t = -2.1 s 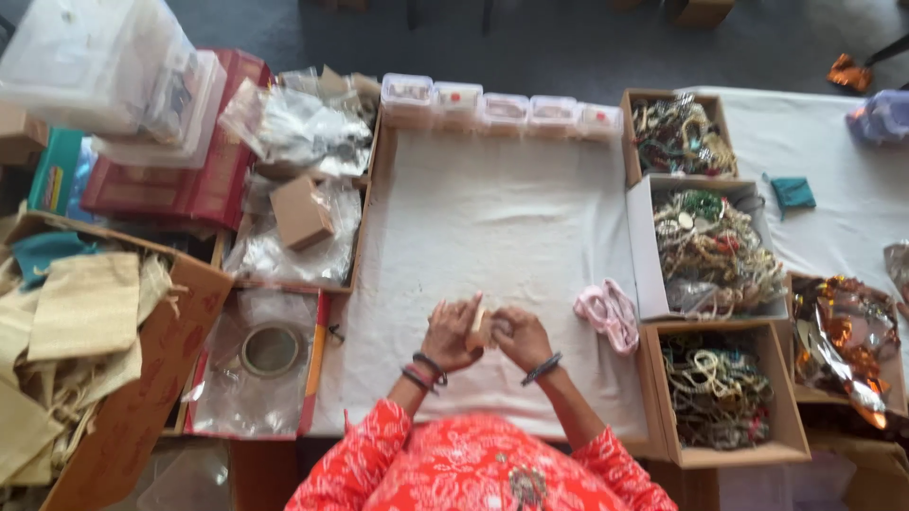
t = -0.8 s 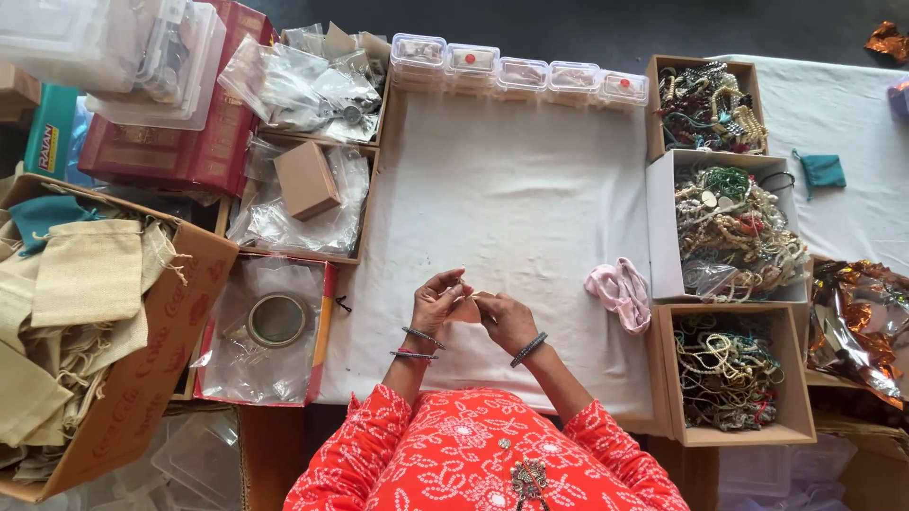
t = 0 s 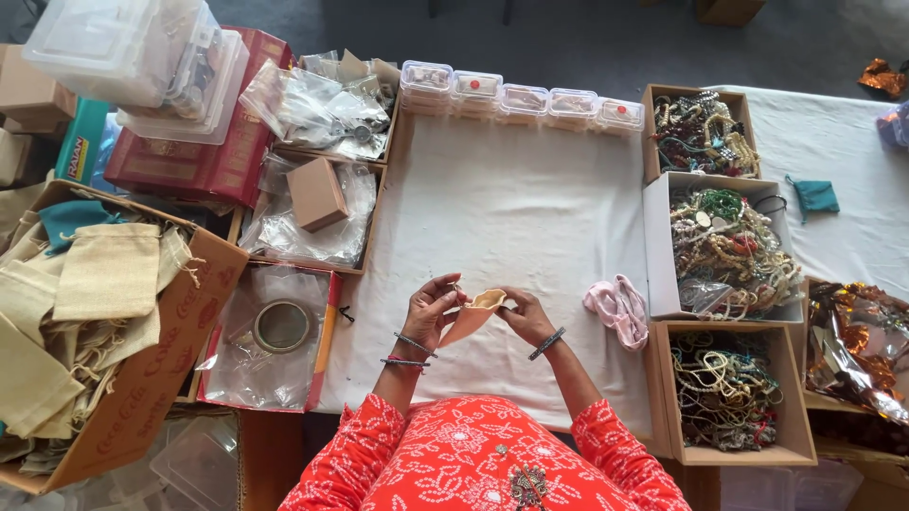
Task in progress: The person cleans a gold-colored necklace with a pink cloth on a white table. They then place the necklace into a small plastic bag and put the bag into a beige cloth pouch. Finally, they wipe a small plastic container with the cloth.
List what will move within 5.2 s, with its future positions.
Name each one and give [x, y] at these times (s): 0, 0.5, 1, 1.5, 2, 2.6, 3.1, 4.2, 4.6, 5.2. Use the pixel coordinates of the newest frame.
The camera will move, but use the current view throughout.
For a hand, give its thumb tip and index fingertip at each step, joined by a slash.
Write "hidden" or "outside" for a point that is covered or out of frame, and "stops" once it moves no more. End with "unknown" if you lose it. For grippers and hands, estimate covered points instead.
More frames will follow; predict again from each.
beige drawstring pouch: [472, 317] [467, 296] [469, 320] [460, 315] [517, 249] [512, 252] [522, 238] stops
left hand: [453, 292]/[458, 276] [418, 277]/[416, 267] [436, 285]/[436, 277] [449, 282]/[452, 272] [424, 306]/[424, 299] [427, 348]/[427, 341] outside/[196, 505] [256, 443]/[241, 441] [264, 427]/[234, 435] [228, 446]/[216, 431]
right hand: [497, 310]/[487, 288] [521, 314]/[519, 311] [532, 335]/[530, 326] [463, 313]/[462, 286] [538, 258]/[540, 259] [507, 274]/[518, 244] [564, 288]/[588, 274] [561, 287]/[572, 279] [556, 285]/[568, 278] [549, 282]/[565, 275]

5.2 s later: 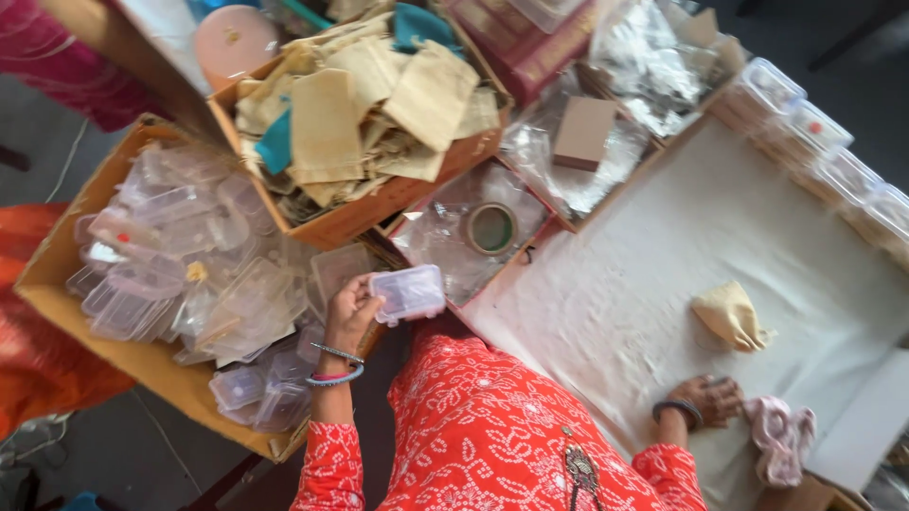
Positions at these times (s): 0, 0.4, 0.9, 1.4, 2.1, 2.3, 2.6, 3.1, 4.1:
small clear hinged plastic container: [408, 292] [597, 312] [615, 312] [596, 318] [588, 315] [579, 321] [579, 320] [580, 320] [550, 314]
roll of brown tape: [491, 227] [491, 227] [491, 227] [491, 227] [491, 227] [468, 227] [464, 220] [475, 218] [426, 226]
small clear plastic bag: hidden hidden hidden hidden [487, 259] [430, 245] [430, 245] hidden hidden
left hand: [379, 296]/[374, 276] [573, 305]/[577, 287] [593, 316]/[597, 293] [586, 349]/[577, 286] [551, 323]/[547, 313] [554, 321]/[556, 301] [548, 328]/[550, 313] [554, 325]/[555, 302] [547, 319]/[552, 296]
right hand: [711, 374]/[733, 381] [683, 386]/[705, 382] [637, 349]/[631, 337] [612, 335]/[610, 337] [512, 273]/[512, 268] [454, 239]/[455, 231] [452, 224]/[456, 193] [466, 242]/[487, 184] [555, 270]/[575, 246]

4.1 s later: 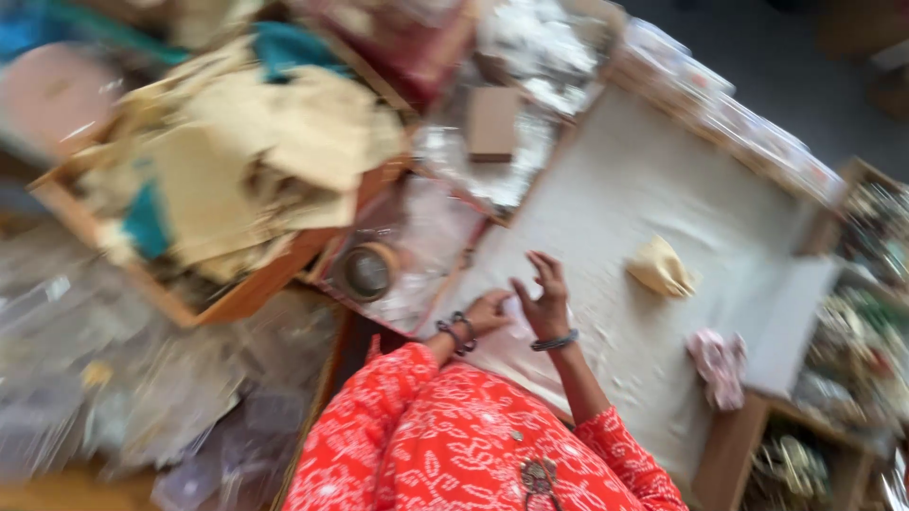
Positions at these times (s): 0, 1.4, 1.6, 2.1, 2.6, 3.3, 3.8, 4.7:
small clear hinged plastic container: [517, 312] [558, 282] [548, 279] [558, 284] [561, 285] [575, 299] [582, 311] [577, 294]
pink cloth: [717, 366] [580, 274] [573, 296] [583, 294] [594, 295] [598, 322] [629, 328] [602, 330]
left hand: [515, 318]/[514, 294] [547, 306]/[550, 258] [537, 297]/[543, 262] [548, 304]/[551, 263] [548, 307]/[551, 263] [573, 303]/[554, 268] [582, 321]/[585, 299] [564, 303]/[556, 287]
right hand: [511, 279]/[526, 251] [582, 292]/[587, 266] [542, 305]/[541, 281] [566, 303]/[561, 281] [577, 297]/[577, 276] [608, 331]/[612, 311] [609, 339]/[602, 318] [620, 338]/[615, 321]

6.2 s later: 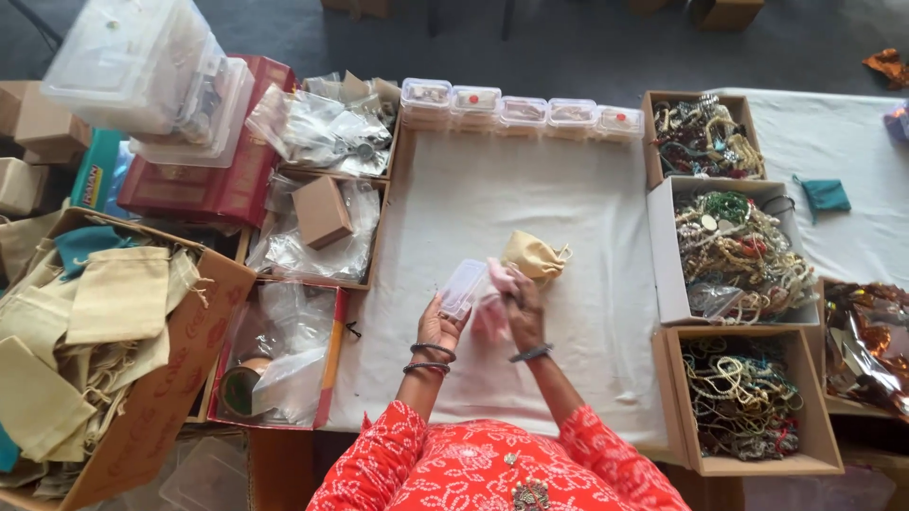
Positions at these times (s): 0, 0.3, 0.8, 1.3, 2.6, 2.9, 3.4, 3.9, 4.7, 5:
small clear hinged plastic container: [463, 288] [461, 292] [451, 288] [473, 301] [457, 295] [451, 285] [478, 310] [482, 314] [485, 327] [476, 323]
pink cloth: [497, 295] [474, 308] [472, 334] [491, 283] [481, 301] [469, 334] [608, 317] [608, 317] [608, 317] [615, 308]
left hand: [437, 295]/[448, 291] [435, 298]/[450, 291] [425, 293]/[437, 291] [446, 302]/[460, 301] [453, 308]/[462, 310] [441, 298]/[448, 299] [455, 305]/[461, 304] [474, 322]/[451, 288] [457, 292]/[471, 285] [455, 299]/[472, 301]
right hand: [505, 295]/[506, 276] [476, 327]/[467, 300] [487, 338]/[478, 307] [506, 274]/[495, 265] [478, 312]/[485, 290] [478, 346]/[472, 326] [508, 333]/[509, 288] [483, 330]/[490, 297] [525, 298]/[515, 298] [576, 303]/[602, 290]

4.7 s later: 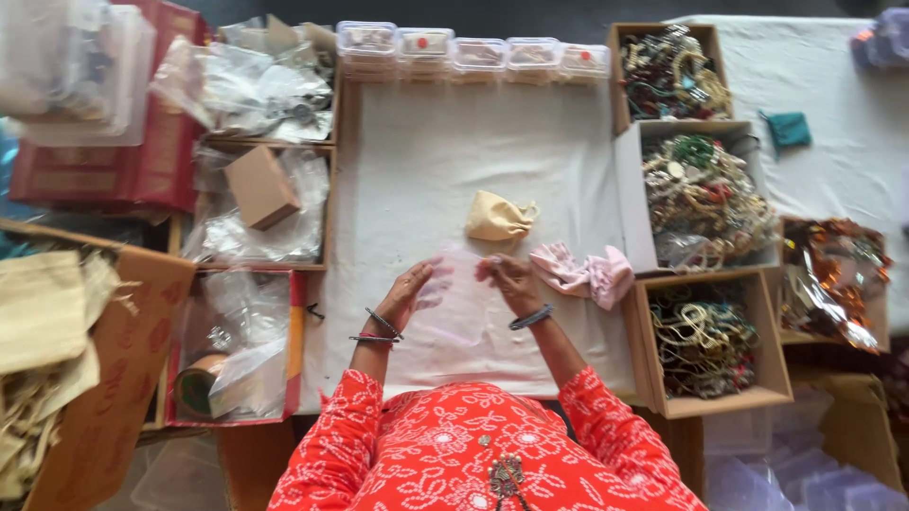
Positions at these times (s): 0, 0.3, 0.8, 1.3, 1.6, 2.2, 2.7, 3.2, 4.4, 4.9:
small clear hinged plastic container: [454, 298] [445, 294] [439, 291] [439, 288] [443, 286] [440, 281] [446, 267] [440, 260] [443, 269] [434, 270]
pink cloth: [582, 271] [586, 267] [563, 264] [583, 264] [600, 276] [558, 267] [449, 287] [445, 287] [421, 289] [429, 279]
left hand: [422, 266]/[437, 254] [421, 271]/[439, 270] [414, 271]/[430, 267] [413, 271]/[427, 265] [415, 269]/[431, 263] [409, 266]/[426, 258] [418, 262]/[434, 251] [409, 266]/[426, 252] [393, 267]/[418, 244] [408, 272]/[426, 249]
right hand: [494, 264]/[484, 264] [547, 264]/[573, 249] [587, 265]/[598, 257] [569, 273]/[581, 257] [597, 281]/[598, 285] [554, 278]/[568, 259] [446, 319]/[433, 299] [445, 310]/[435, 290] [432, 303]/[419, 284] [446, 292]/[436, 271]

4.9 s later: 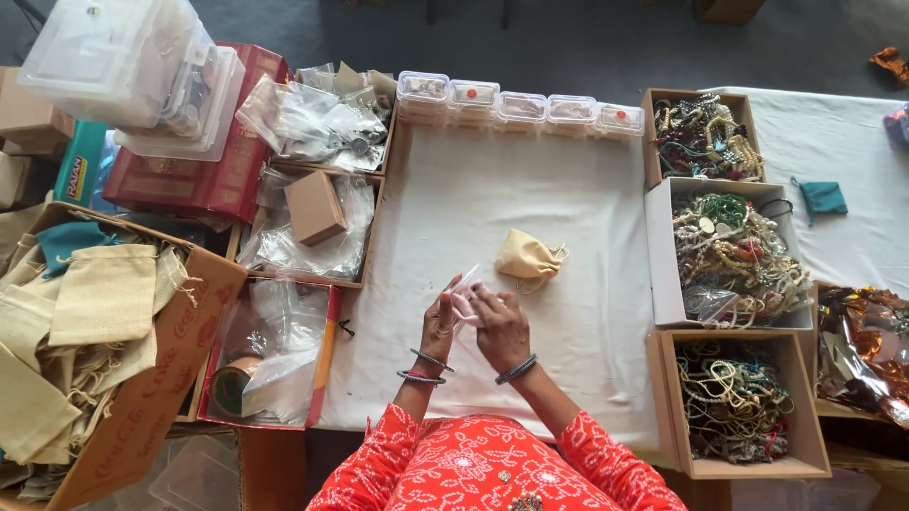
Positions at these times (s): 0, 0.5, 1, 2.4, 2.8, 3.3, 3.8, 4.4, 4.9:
small clear hinged plastic container: [467, 295] [468, 302] [488, 291] [475, 276] [439, 290] [432, 287] [447, 291] [479, 290] [453, 284]
pink cloth: [463, 302] [510, 296] [494, 305] [477, 290] [496, 320] [471, 319] [510, 291] [494, 310] [592, 313]
left hand: [443, 294]/[461, 275] [435, 290]/[435, 263] [497, 317]/[480, 270] [469, 279]/[474, 273] [406, 269]/[410, 257] [408, 282]/[415, 272] [425, 283]/[434, 274] [440, 277]/[451, 266] [430, 270]/[433, 264]
right hand: [477, 318]/[470, 296] [507, 315]/[512, 293] [482, 318]/[477, 304] [468, 305]/[469, 301] [503, 330]/[492, 321] [472, 326]/[468, 309] [501, 298]/[502, 288] [496, 301]/[483, 293] [586, 309]/[593, 310]

